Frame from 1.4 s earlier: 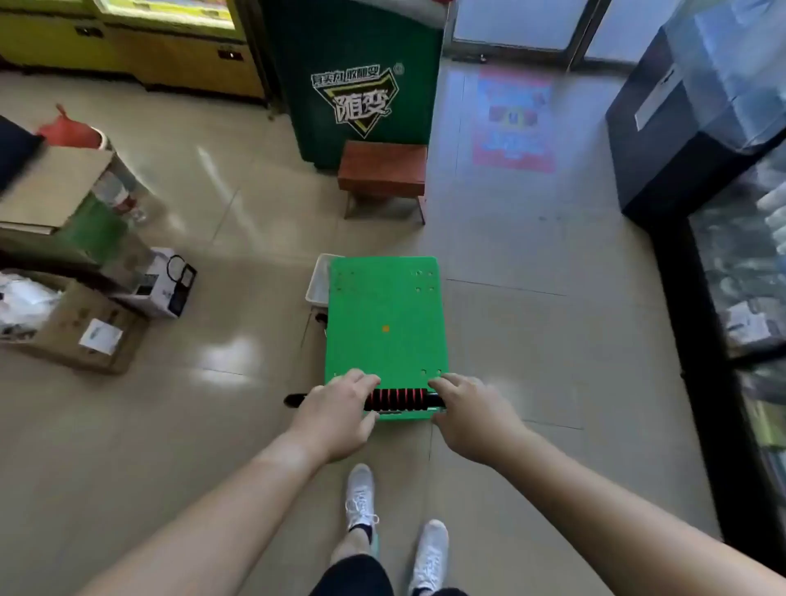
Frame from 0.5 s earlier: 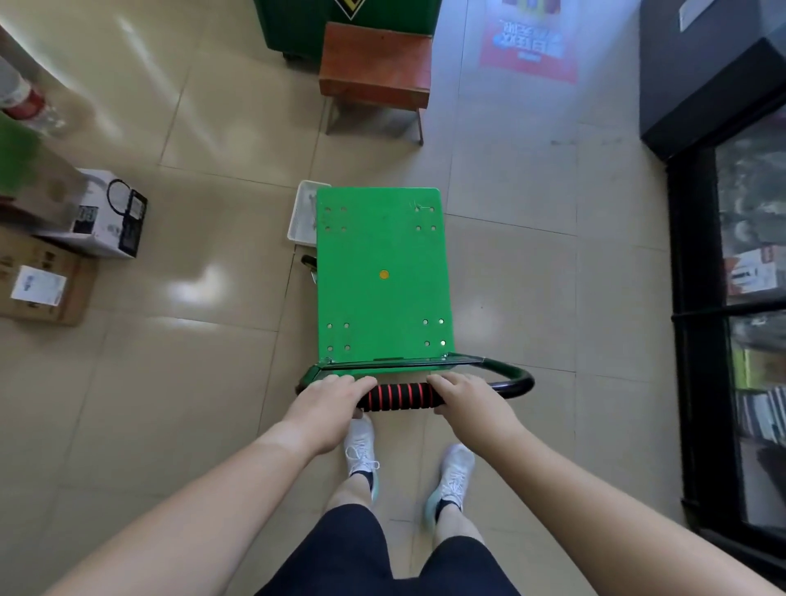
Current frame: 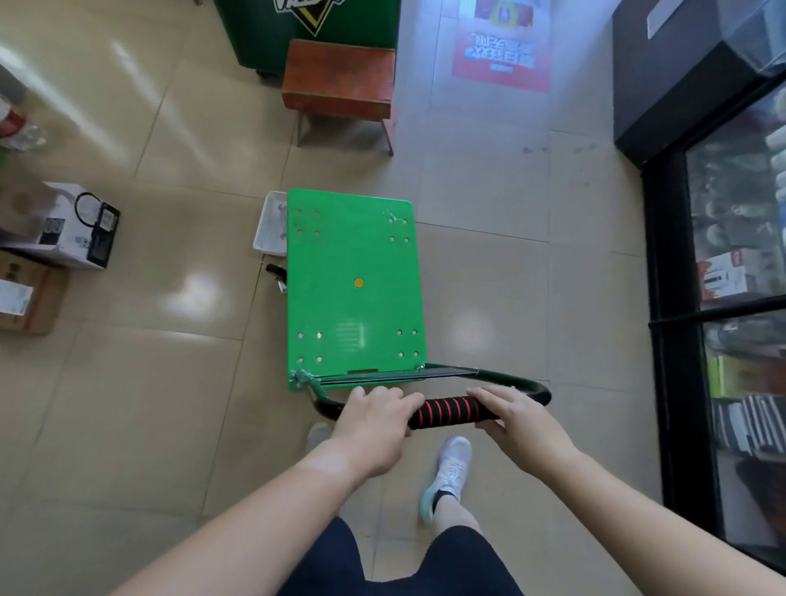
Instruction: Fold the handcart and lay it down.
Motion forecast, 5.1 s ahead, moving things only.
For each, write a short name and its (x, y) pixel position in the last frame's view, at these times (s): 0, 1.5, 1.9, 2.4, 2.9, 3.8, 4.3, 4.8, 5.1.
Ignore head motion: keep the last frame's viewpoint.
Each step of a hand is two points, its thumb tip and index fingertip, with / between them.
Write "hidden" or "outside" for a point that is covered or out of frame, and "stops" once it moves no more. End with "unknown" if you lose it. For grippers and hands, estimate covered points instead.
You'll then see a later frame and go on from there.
green folding handcart: (359, 290) (475, 293) (505, 295) (499, 298) (507, 294) (505, 288) (483, 273) (474, 271) (472, 271)
left hand: (402, 415)/(417, 397) (551, 399)/(550, 375) (576, 397)/(580, 372) (528, 381)/(528, 364) (572, 373)/(571, 361) (544, 369)/(533, 355) (483, 322)/(461, 303) (483, 317)/(465, 292) (477, 319)/(463, 292)
right hand: (481, 431)/(471, 396) (618, 404)/(616, 399) (625, 394)/(622, 388) (652, 388)/(640, 373) (609, 375)/(605, 366) (595, 384)/(587, 362) (567, 382)/(556, 360) (566, 373)/(553, 362) (562, 372)/(549, 359)

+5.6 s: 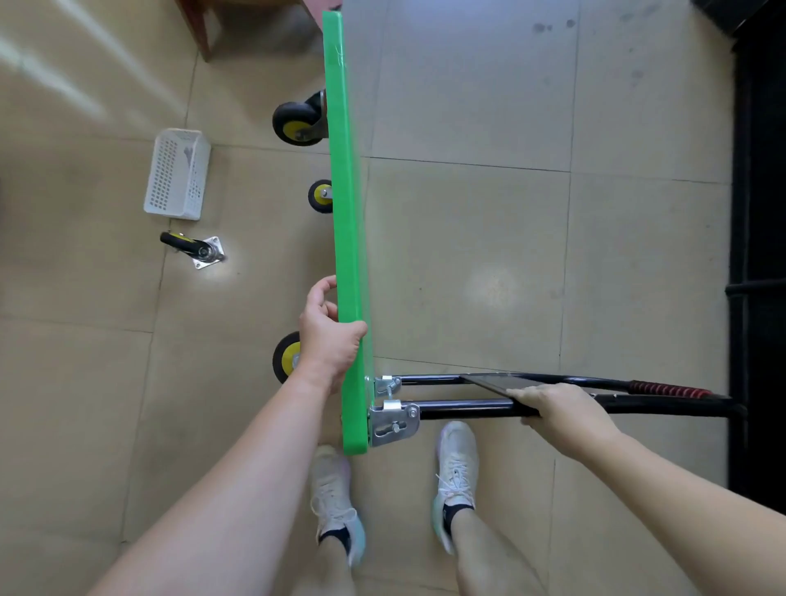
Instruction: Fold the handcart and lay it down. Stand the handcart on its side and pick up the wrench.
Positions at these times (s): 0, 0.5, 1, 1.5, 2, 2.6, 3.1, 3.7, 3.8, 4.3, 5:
green folding handcart: (348, 240) (295, 241) (255, 254) (245, 250) (235, 253) (227, 254) (219, 115) stops
left hand: (360, 328)/(339, 280) (256, 343)/(238, 293) (178, 350)/(158, 302) (166, 345)/(146, 300) (263, 441)/(262, 403) (256, 444)/(258, 415) outside/(135, 507) unknown
right hand: (523, 412)/(505, 382) (422, 439)/(400, 411) (338, 443)/(330, 416) (323, 439)/(316, 410) (331, 441)/(333, 412) (333, 459)/(332, 445) outside/(292, 516) unknown

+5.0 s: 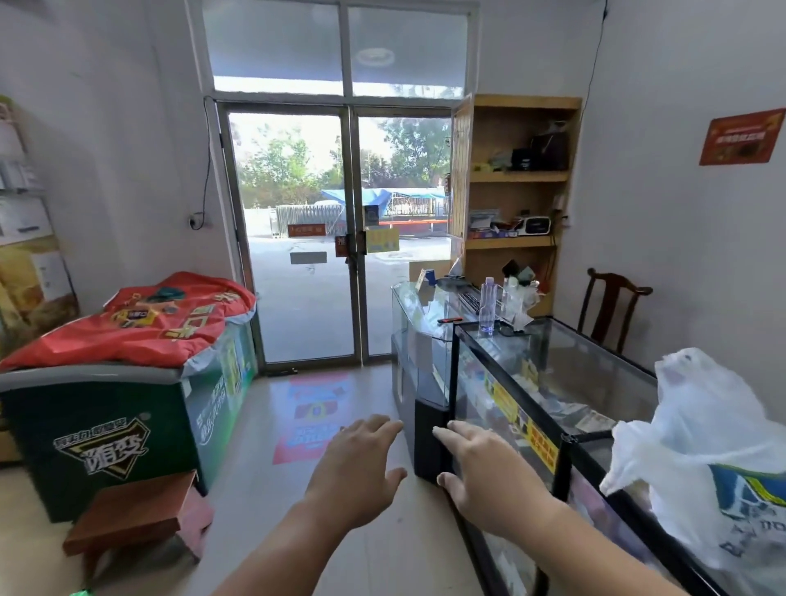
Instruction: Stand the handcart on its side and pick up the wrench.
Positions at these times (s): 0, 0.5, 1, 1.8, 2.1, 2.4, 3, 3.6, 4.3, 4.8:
left hand: (408, 461)/(403, 412) (376, 363)/(372, 338) (301, 336)/(289, 320) (183, 343)/(167, 335) (137, 351)/(111, 347) (82, 382)/(46, 385) outside outside outside outside
right hand: (438, 470)/(434, 416) (395, 361)/(391, 338) (319, 327)/(309, 313) (204, 323)/(188, 315) (150, 334)/(129, 331) (93, 365)/(67, 367) outside outside outside outside

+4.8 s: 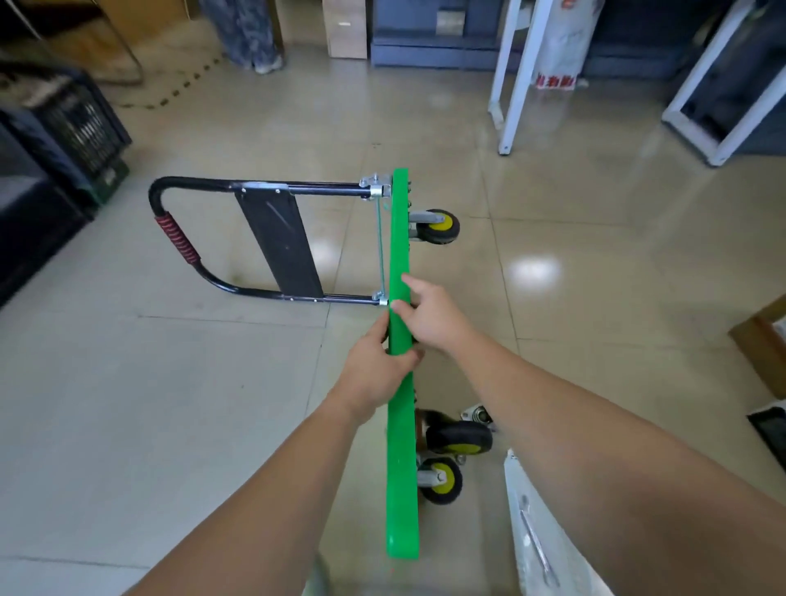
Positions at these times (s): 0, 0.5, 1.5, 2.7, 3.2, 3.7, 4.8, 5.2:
green folding handcart: (400, 350) (406, 376) (417, 419) (417, 423) (411, 436) (404, 418) (403, 417) (404, 440)
silver open-end wrench: (537, 541) (537, 541) (537, 541) (537, 541) (537, 541) (537, 541) (532, 531) (571, 492)
left hand: (421, 350)/(412, 307) (431, 400)/(421, 358) (443, 475)/(419, 414) (451, 505)/(442, 436) (457, 439)/(430, 371) (443, 428)/(432, 367) (448, 434)/(439, 370) (443, 430)/(431, 369)
right hand: (390, 304)/(402, 277) (402, 345)/(410, 310) (418, 404)/(423, 363) (426, 417)/(430, 375) (557, 475)/(554, 458) (533, 527)/(541, 525) (532, 532)/(533, 527) (556, 479)/(555, 490)

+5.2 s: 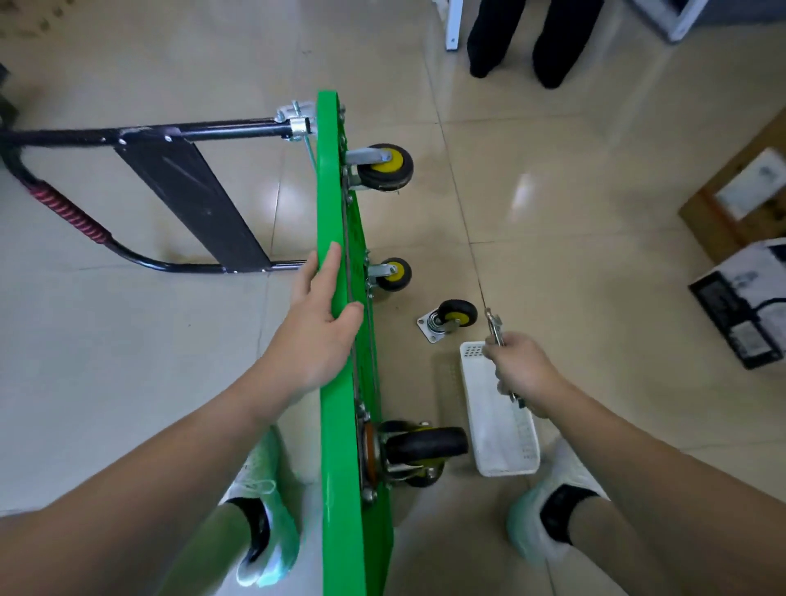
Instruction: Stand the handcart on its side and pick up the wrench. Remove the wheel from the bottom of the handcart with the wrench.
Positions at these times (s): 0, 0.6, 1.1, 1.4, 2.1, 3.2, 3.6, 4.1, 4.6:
green folding handcart: (344, 338) (339, 303) (342, 306) (342, 319) (336, 315) (339, 305) stops
silver open-end wrench: (505, 356) (489, 271) (442, 291) (408, 331) (369, 329) (355, 334) (355, 327) (346, 325) (348, 315)
left hand: (354, 301)/(335, 241) (360, 296)/(332, 237) (361, 296)/(333, 237) (360, 293)/(332, 240) (363, 297)/(329, 224) (346, 297)/(331, 241) (358, 291)/(332, 239) (340, 325)/(333, 266) (372, 403)/(329, 291)
right hand: (489, 345)/(488, 356) (485, 308)/(444, 274) (425, 270)/(404, 312) (383, 340)/(386, 339) (344, 334)/(346, 331) (327, 348)/(330, 344) (324, 318)/(322, 305) (320, 322)/(309, 320) (319, 320)/(314, 316)

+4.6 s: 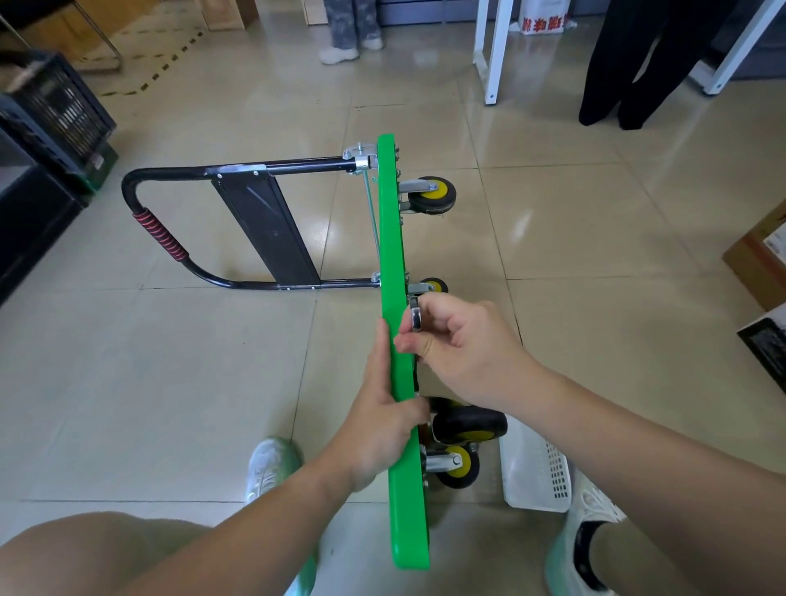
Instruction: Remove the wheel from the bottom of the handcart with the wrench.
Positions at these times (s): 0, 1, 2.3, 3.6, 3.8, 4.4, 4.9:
silver open-end wrench: (416, 334) (425, 303) (417, 306) (419, 309) (438, 300) (421, 304) (420, 314)
left hand: (427, 415)/(393, 315) (426, 385)/(380, 305) (418, 370)/(388, 310) (418, 365)/(393, 306) (420, 367)/(398, 305) (411, 370)/(390, 310) (411, 370)/(387, 308)
right hand: (393, 337)/(397, 331) (417, 268)/(416, 273) (404, 279)/(402, 283) (407, 288)/(403, 288) (431, 268)/(428, 271) (412, 275)/(409, 281) (410, 285)/(411, 291)

